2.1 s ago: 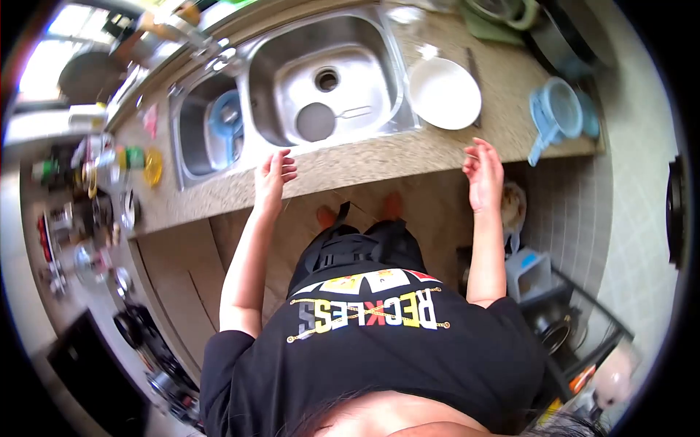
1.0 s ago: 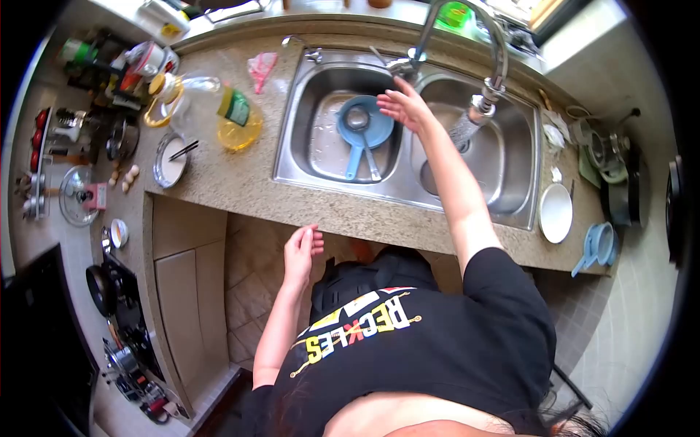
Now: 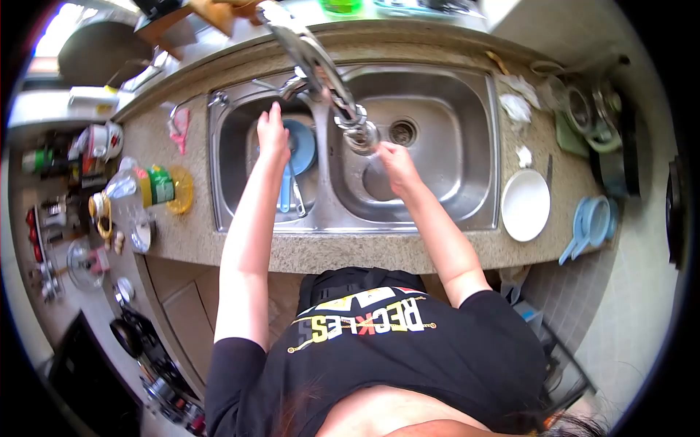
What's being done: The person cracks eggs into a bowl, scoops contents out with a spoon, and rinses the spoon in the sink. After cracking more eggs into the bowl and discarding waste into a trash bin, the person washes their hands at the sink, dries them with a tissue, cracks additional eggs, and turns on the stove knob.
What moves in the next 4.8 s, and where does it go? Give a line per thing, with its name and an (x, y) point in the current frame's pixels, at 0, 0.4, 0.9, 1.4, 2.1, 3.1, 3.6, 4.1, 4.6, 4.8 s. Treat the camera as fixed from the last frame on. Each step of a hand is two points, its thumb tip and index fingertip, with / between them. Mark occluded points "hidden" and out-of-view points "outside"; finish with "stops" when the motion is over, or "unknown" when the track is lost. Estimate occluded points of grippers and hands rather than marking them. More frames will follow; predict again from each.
chrome faucet lever: (268, 86) (272, 95) (227, 137) hidden hidden hidden hidden hidden hidden hidden
left hand: (276, 104)/(269, 111) (268, 71)/(244, 67) (216, 259)/(224, 247) (199, 362)/(205, 354) (166, 362)/(171, 359) (167, 356)/(172, 359) (163, 359)/(167, 361) (157, 348)/(161, 348) (153, 343)/(157, 346) (152, 342)/(156, 346)
right hand: (372, 146)/(367, 153) (391, 185)/(393, 162) (383, 205)/(392, 203) (207, 329)/(199, 324) (146, 329)/(147, 324) (67, 299)/(66, 294) (47, 303)/(46, 300) stops

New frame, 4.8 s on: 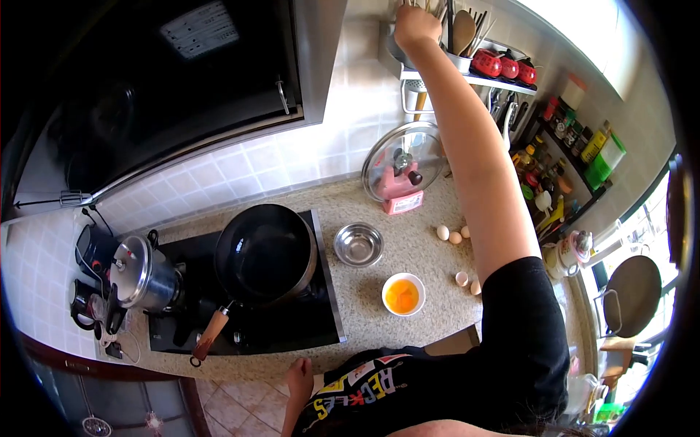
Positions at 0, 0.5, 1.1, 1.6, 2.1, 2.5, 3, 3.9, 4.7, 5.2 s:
white bowl of raw eggs: (404, 295) (404, 295) (404, 295) (404, 295) (404, 295) (404, 293) (420, 309) outside outside outside
long-handled metal spoon: hidden hidden (454, 265) (397, 356) (441, 326) (469, 323) (472, 359) outside hidden hidden
left hand: (309, 360)/(306, 369) (317, 365)/(315, 365) (335, 356)/(338, 350) (404, 359)/(406, 368) (419, 332)/(426, 335) (391, 302)/(393, 307) (402, 310)/(401, 315) (478, 429)/(470, 429) outside outside
right hand: (403, 22)/(403, 19) (406, 3)/(411, 5) (478, 254)/(475, 249) (422, 368)/(428, 343) (469, 335)/(464, 334) (499, 335)/(493, 335) (496, 382)/(490, 379) outside unknown

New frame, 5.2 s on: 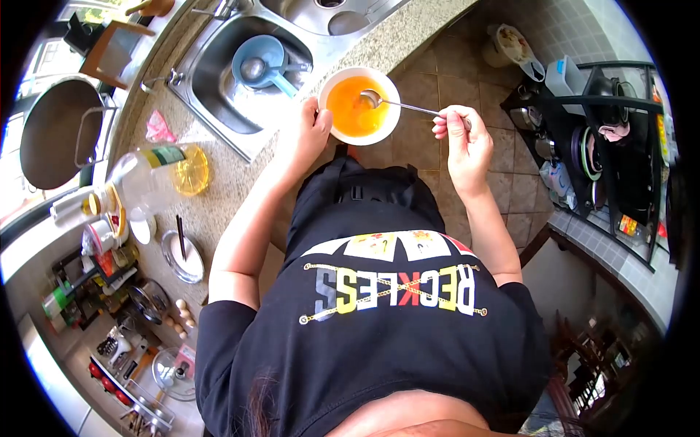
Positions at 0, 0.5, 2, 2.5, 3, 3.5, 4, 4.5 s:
white bowl of raw eggs: (359, 106) (367, 42) (342, 23) (350, 25) outside (394, 9) (330, 35) (325, 54)
long-handled metal spoon: (405, 106) (404, 30) outside outside outside outside outside outside
left hand: (324, 112)/(323, 118) (337, 45)/(339, 52) (327, 35)/(334, 41) (333, 36)/(340, 41) outside/(383, 2) (369, 12)/(370, 22) (311, 48)/(314, 51) (312, 71)/(323, 78)
right hand: (449, 115)/(443, 115) (449, 23)/(438, 29) outside outside outside outside outside outside

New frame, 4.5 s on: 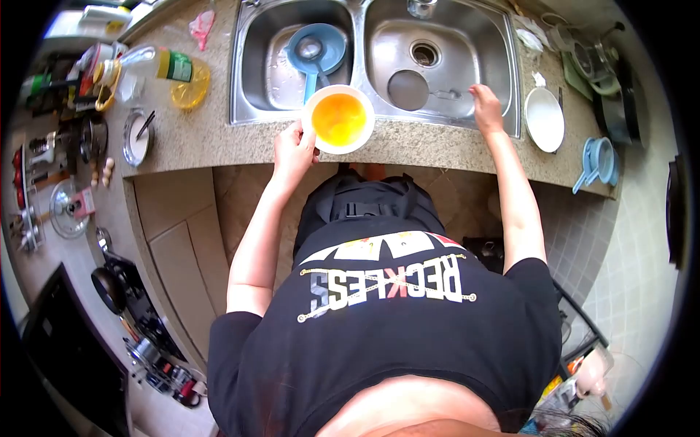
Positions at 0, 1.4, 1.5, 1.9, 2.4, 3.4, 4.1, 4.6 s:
white bowl of raw eggs: (338, 119) (187, 251) (181, 254) (168, 250) (147, 228) (124, 230) (113, 232) (112, 230)
long-handled metal spoon: (460, 92) (330, 76) (315, 77) (318, 71) (307, 61) (287, 70) hidden hidden
left hand: (313, 124)/(318, 133) (182, 266)/(186, 262) (177, 269)/(181, 265) (167, 264)/(171, 262) (146, 245)/(151, 242) (125, 244)/(129, 243) (116, 243)/(119, 242) (115, 241)/(117, 239)
right hand: (475, 87)/(474, 86) (367, 86)/(362, 88) (352, 84)/(346, 84) (345, 72)/(341, 74) (315, 65)/(317, 64) (291, 82)/(305, 72) (123, 208)/(126, 211) (103, 212)/(105, 208)

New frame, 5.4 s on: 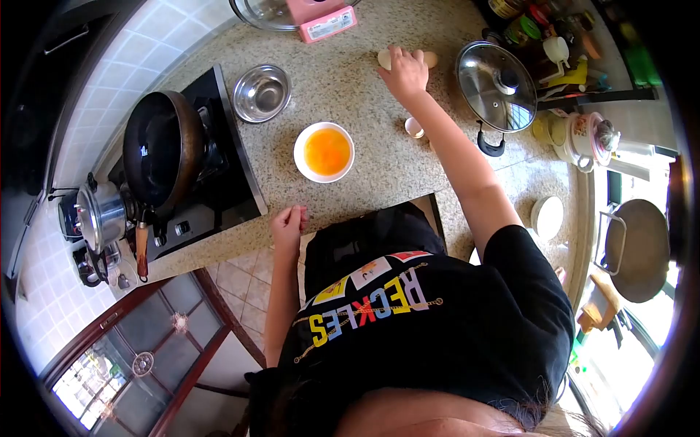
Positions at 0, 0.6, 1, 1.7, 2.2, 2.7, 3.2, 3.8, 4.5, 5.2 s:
pale egg: (387, 59) (371, 89) (375, 188) (405, 212) (404, 209) (340, 176) (316, 167) (414, 209) (394, 196) (293, 157)
left hand: (295, 206)/(304, 207) (292, 213)/(297, 207) (298, 215)/(304, 211) (307, 220)/(313, 217) (309, 217)/(314, 214) (321, 182)/(326, 155) (307, 175)/(306, 147) (325, 218)/(333, 209) (318, 216)/(325, 203) (292, 166)/(290, 147)
right hand: (383, 69)/(391, 55) (382, 83)/(366, 83) (381, 190)/(381, 173) (398, 215)/(411, 208) (400, 212)/(413, 202) (357, 170)/(343, 165) (326, 159)/(317, 156) (406, 212)/(420, 201) (390, 202)/(403, 184) (297, 163)/(298, 148)

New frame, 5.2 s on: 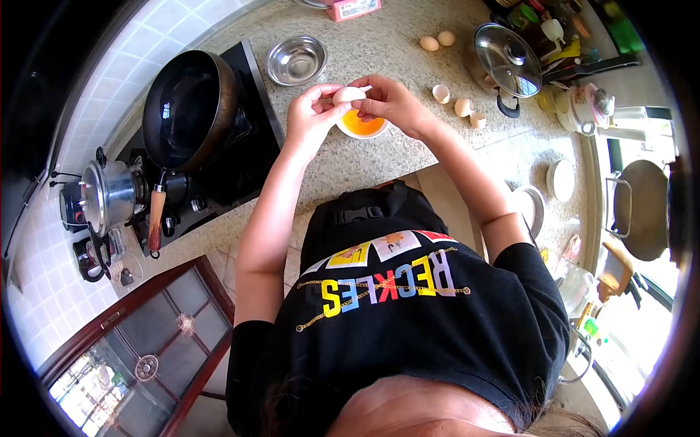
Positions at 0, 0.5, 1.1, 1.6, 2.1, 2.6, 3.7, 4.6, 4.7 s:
pale egg: (349, 96) (359, 94) (362, 96) (362, 101) (361, 101) (359, 101) (384, 114) (394, 108) (398, 105)
left hand: (348, 105)/(345, 88) (360, 104)/(354, 92) (362, 106)/(358, 88) (362, 111)/(355, 92) (361, 113)/(353, 94) (354, 115)/(351, 93) (350, 126)/(353, 107) (365, 116)/(366, 107) (379, 117)/(383, 108)
right hand: (355, 98)/(352, 91) (365, 102)/(361, 90) (368, 102)/(365, 91) (366, 108)/(367, 95) (365, 109)/(366, 94) (369, 110)/(364, 94) (379, 115)/(373, 96) (403, 112)/(398, 105) (409, 113)/(402, 102)

